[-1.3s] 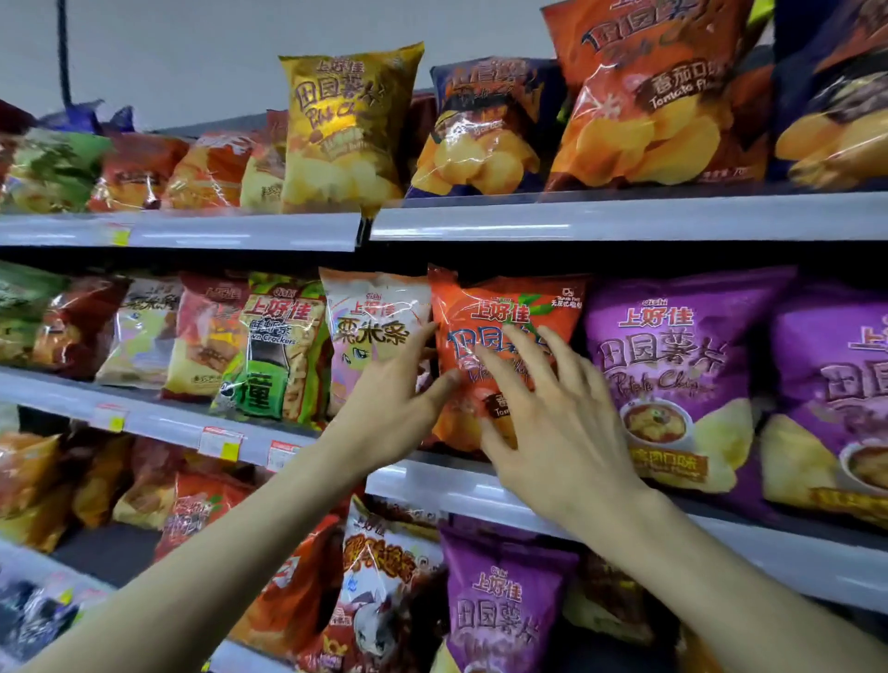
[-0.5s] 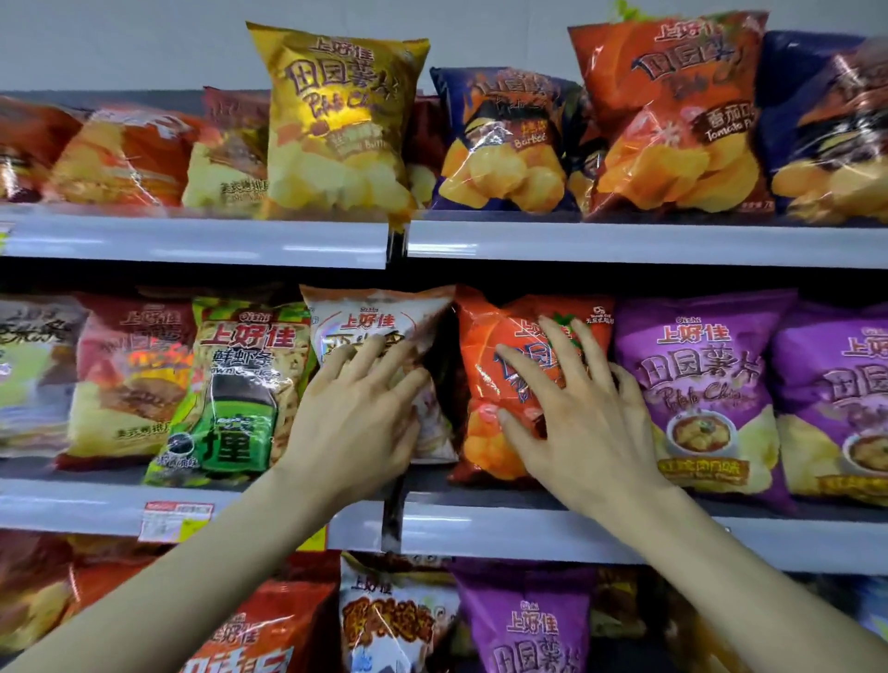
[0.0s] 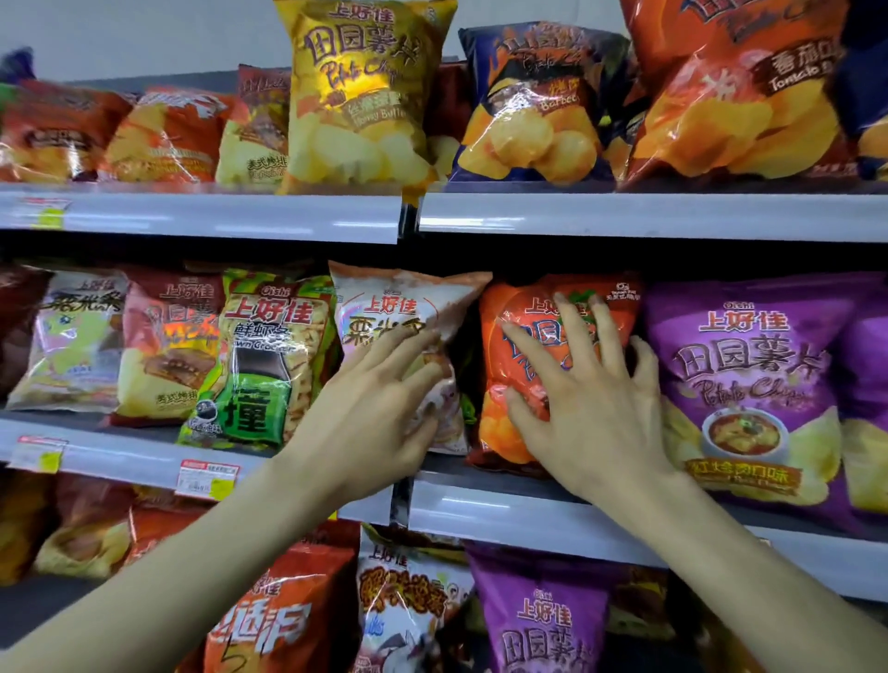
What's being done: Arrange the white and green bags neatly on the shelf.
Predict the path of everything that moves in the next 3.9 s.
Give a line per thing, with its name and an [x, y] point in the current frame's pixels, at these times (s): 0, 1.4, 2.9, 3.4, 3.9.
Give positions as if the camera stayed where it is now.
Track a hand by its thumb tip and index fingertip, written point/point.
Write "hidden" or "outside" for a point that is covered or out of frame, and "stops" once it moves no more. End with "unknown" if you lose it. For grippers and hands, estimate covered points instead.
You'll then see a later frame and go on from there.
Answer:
white pony corn stick bag: [402, 347] [396, 366] [360, 360] [298, 357] [279, 358]
green prawn cracker bag: [264, 361] [270, 356] [165, 329] [80, 368] [222, 392]
left hand: [433, 412]/[436, 379] [253, 384]/[222, 315] [111, 349]/[152, 321] [17, 368]/[57, 358] [181, 392]/[202, 383]
right hand: [513, 385]/[519, 324] [347, 398]/[443, 347] [339, 340]/[391, 346] [273, 345]/[339, 339] [201, 423]/[316, 367]

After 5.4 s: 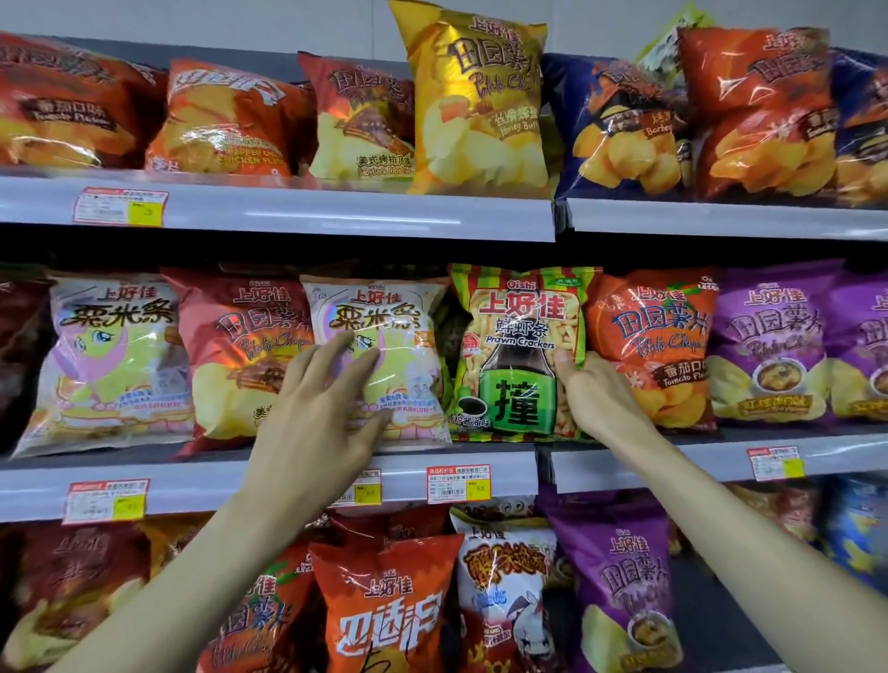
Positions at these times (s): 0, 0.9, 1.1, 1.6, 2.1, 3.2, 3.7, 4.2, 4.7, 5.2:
green prawn cracker bag: [519, 352] [504, 355] [500, 352] [506, 357] stops
white pony corn stick bag: [114, 364] [114, 364] [114, 364] [114, 364] [114, 364] [92, 350] [30, 341] outside outside outside
dark red potato chip bag: [239, 355] [239, 355] [239, 355] [239, 355] [239, 355] [255, 358] [241, 358] [206, 358] [114, 355] [105, 355]
left hand: [384, 410]/[370, 354] [377, 425]/[370, 364] [375, 426]/[371, 365] [376, 431]/[374, 379] [274, 422]/[290, 375] [108, 357]/[101, 350] [23, 353]/[4, 335] outside outside outside
right hand: [558, 346]/[571, 359] [542, 355]/[535, 367] [537, 352]/[532, 374] [548, 358]/[572, 380] [358, 387]/[387, 351] [238, 358]/[324, 338] [197, 372]/[306, 345] [167, 371]/[281, 346] [85, 358]/[193, 338] [185, 322]/[219, 333]

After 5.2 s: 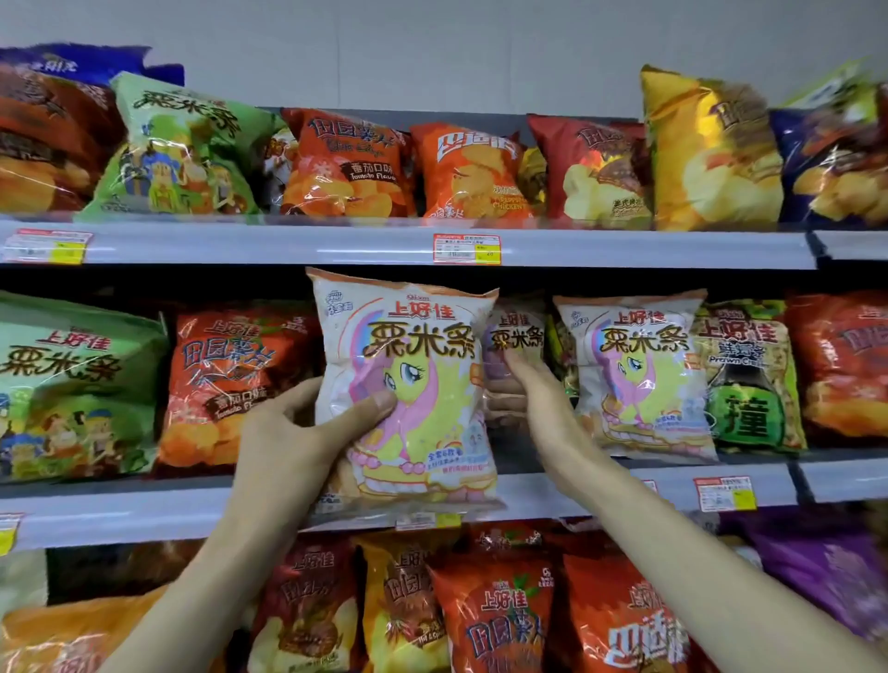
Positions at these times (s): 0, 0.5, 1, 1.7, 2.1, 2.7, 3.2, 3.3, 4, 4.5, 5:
white pony corn stick bag: [407, 394] [516, 357] [508, 371] [505, 379] stops
light green corn stick bag: [72, 389] [72, 389] [72, 389] [72, 389] [72, 389] [74, 387] [53, 373] outside outside [168, 373] [255, 384]
orange-red tomato chip bag: [233, 386] [233, 386] [233, 386] [233, 386] [233, 386] [237, 386] [241, 386] [236, 386] [99, 381] [69, 388] [69, 388]
left hand: [385, 406]/[374, 388] [512, 359]/[482, 344] [503, 427]/[469, 387] [405, 483]/[383, 428] [148, 485]/[144, 432] [58, 394]/[4, 378] [33, 427]/outside outside outside [111, 415]/[70, 367] [232, 395]/[182, 361]
right hand: [501, 347]/[493, 357] [519, 418]/[571, 347] [525, 423]/[552, 366] [486, 451]/[495, 387] [289, 457]/[322, 392] [192, 399]/[306, 360] [202, 436]/[286, 374] [198, 437]/[285, 371] [24, 438]/[139, 368] [186, 375]/[215, 352] [218, 431]/[273, 395]

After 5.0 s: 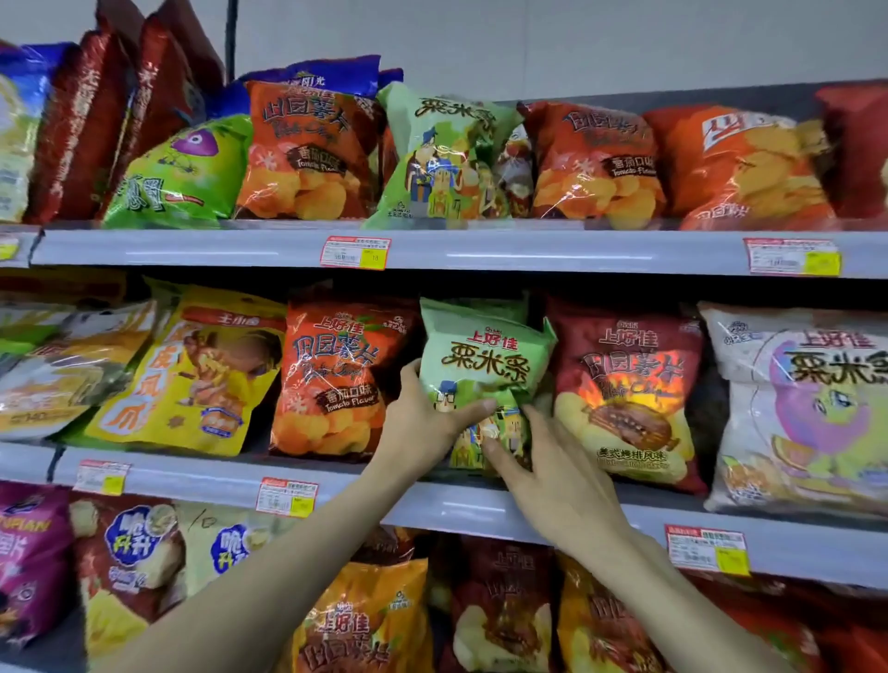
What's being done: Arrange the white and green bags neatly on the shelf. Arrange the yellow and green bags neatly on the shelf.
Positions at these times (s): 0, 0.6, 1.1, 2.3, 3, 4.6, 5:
yellow chicken feet pouch: [197, 370] [197, 370] [197, 370] [165, 371] [47, 388] outside outside
green and white snack pouch: [28, 333] [28, 333] [28, 333] [28, 333] [14, 360] hidden hidden
left hand: [494, 400]/[433, 360] [399, 442]/[381, 360] [87, 430]/[103, 397] outside/[20, 413] outside unknown
right hand: [487, 435]/[517, 401] [409, 440]/[442, 388] [134, 434]/[188, 391] [146, 381]/[198, 386] [63, 396]/[92, 387] [36, 360]/[46, 348] unknown

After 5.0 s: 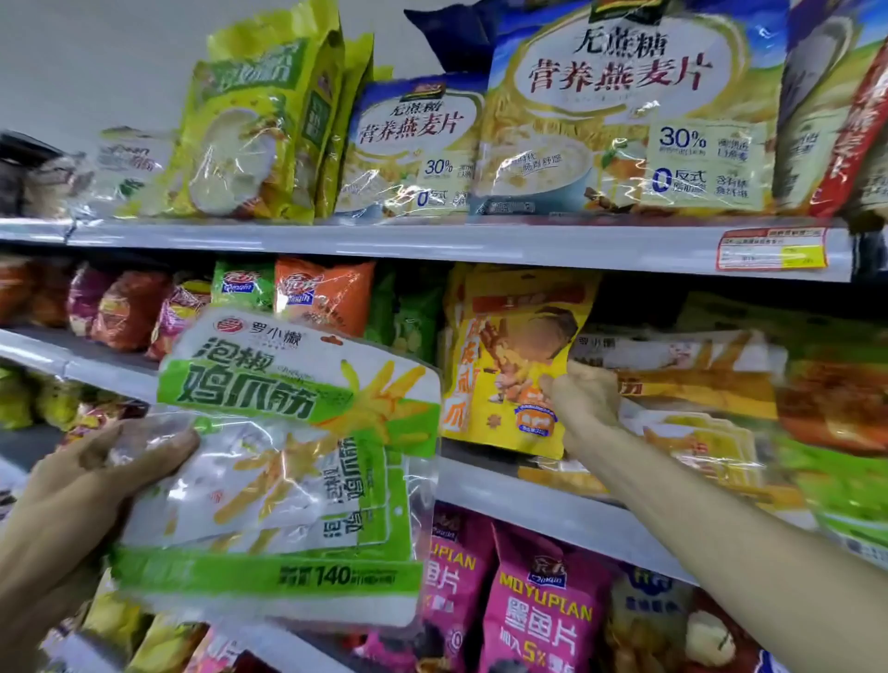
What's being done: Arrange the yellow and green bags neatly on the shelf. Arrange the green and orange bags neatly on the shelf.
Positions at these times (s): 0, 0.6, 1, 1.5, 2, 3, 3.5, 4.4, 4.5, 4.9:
yellow chicken feet pouch: [580, 390] [484, 384] stops
green and white snack pouch: hidden [428, 446] [758, 459] outside outside outside outside hidden hidden hidden
green cucumber chip bag: [243, 284] [243, 284] [243, 284] [243, 284] [243, 284] [243, 284] [243, 284] [243, 284] [243, 284] [238, 321]
orange Qinqin chip bag: [322, 296] [322, 296] [322, 296] [322, 296] [322, 296] [322, 296] [322, 296] [322, 296] [322, 296] [314, 335]

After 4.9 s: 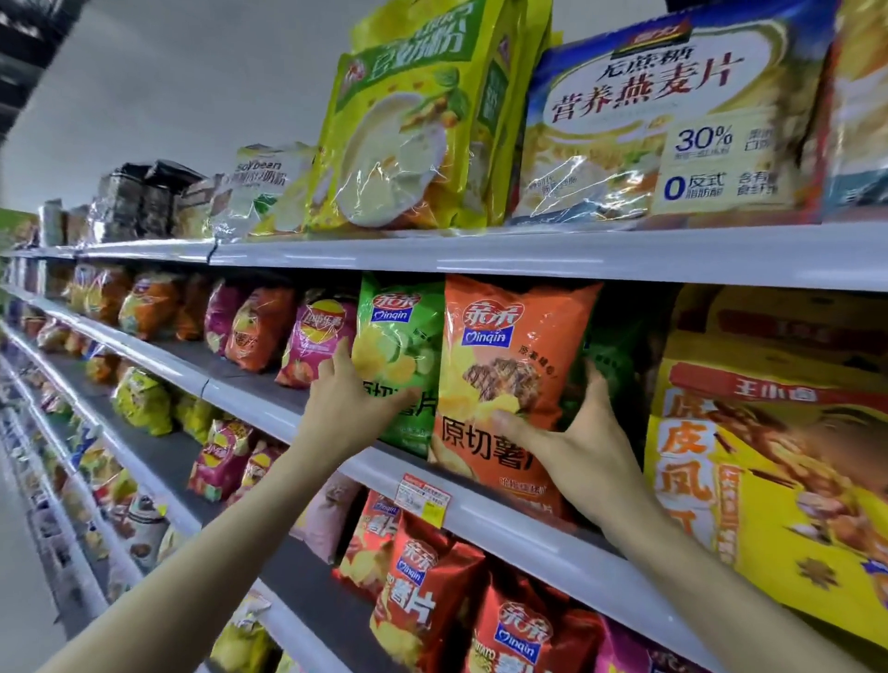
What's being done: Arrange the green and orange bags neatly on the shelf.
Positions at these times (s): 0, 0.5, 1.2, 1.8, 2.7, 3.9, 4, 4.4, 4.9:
green cucumber chip bag: [398, 361] [399, 362] [309, 364] [296, 406] [544, 385] [561, 393] stops
orange Qinqin chip bag: [506, 389] [502, 387] [420, 364] [404, 356] stops
left hand: [422, 389]/[343, 335] [417, 371]/[353, 324] [308, 372]/[280, 305] [274, 421]/[261, 349] [397, 418]/[407, 362] [333, 416]/[353, 388] [301, 412]/[326, 385] [249, 372]/[266, 359] [305, 353]/[308, 339]
right hand: [485, 411]/[573, 344] [453, 414]/[530, 355] [374, 378]/[443, 333] [362, 376]/[432, 343] [470, 426]/[524, 376] [334, 436]/[357, 417] [306, 429]/[329, 412] [252, 386]/[281, 366] [297, 376]/[328, 346]

